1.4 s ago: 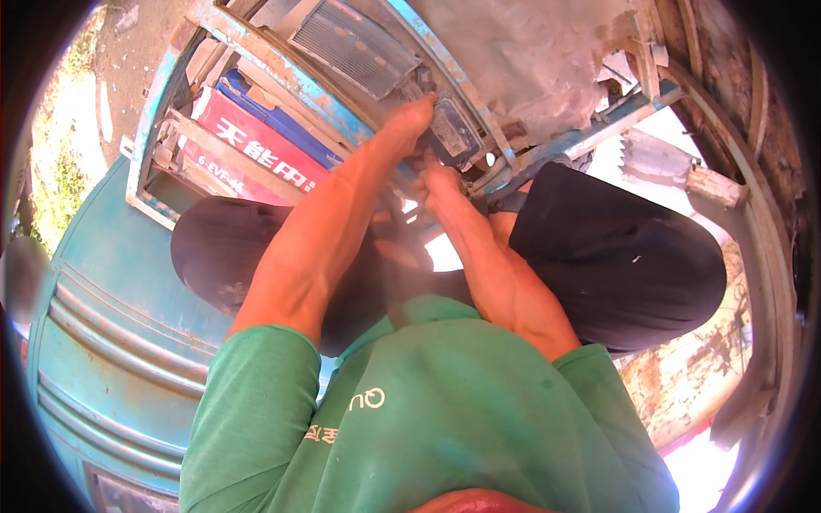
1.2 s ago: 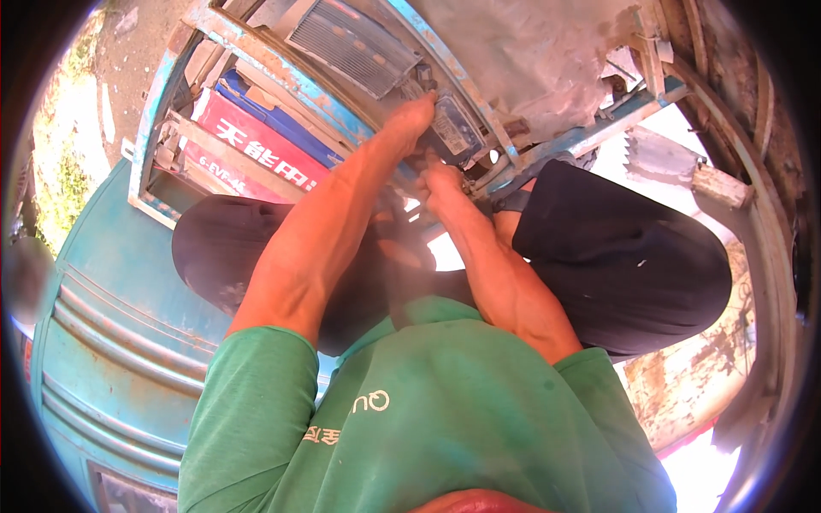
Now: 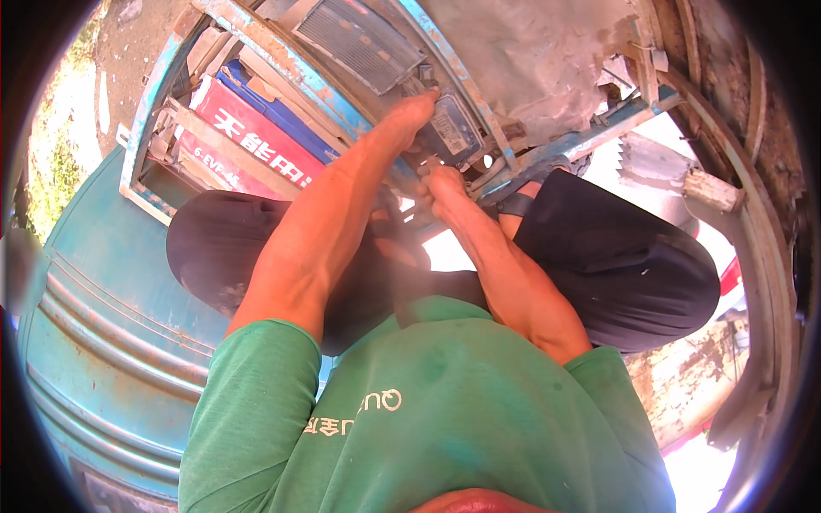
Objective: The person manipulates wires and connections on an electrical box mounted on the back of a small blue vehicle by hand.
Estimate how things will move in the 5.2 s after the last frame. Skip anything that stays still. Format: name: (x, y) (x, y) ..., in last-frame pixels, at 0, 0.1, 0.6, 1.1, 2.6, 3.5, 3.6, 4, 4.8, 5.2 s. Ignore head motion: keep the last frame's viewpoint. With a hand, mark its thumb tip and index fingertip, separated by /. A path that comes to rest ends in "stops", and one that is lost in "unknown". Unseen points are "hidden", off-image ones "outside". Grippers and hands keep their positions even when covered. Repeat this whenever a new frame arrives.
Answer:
small metal hand tool: (430, 163) (429, 163) (427, 163) (426, 162) (426, 162) (463, 84) (461, 81) (475, 75) hidden hidden
left hand: (437, 89)/(432, 107) (438, 89)/(432, 107) (435, 91)/(425, 107) (440, 86)/(436, 107) (427, 73)/(389, 81) outside outside outside (553, 149)/(540, 114) (549, 130)/(539, 112)
right hand: (430, 157)/(418, 172) (430, 156)/(418, 172) (428, 157)/(421, 165) (426, 158)/(423, 162) (425, 151)/(420, 167) (461, 95)/(463, 100) (459, 91)/(462, 97) (464, 74)/(472, 90) (481, 80)/(486, 95) (480, 75)/(487, 89)

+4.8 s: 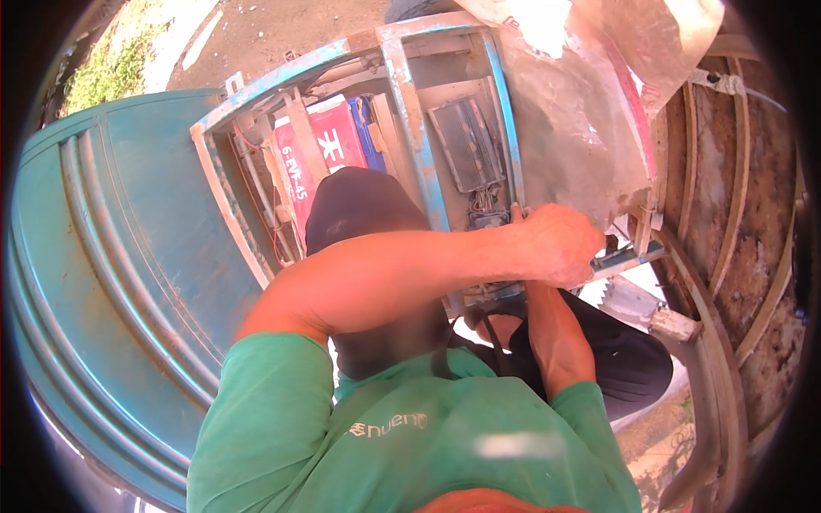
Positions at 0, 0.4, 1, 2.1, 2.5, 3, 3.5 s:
left hand: (578, 269)/(574, 246) (581, 256)/(574, 244) (584, 250)/(582, 245) (630, 243)/(630, 244) (623, 262)/(626, 238) (598, 307)/(613, 272) (593, 296)/(603, 265)
right hand: (524, 209)/(521, 222) (524, 205)/(523, 217) (523, 206)/(523, 217) (534, 219)/(535, 228) (523, 204)/(523, 213) (516, 217)/(512, 225) (496, 189)/(493, 192)

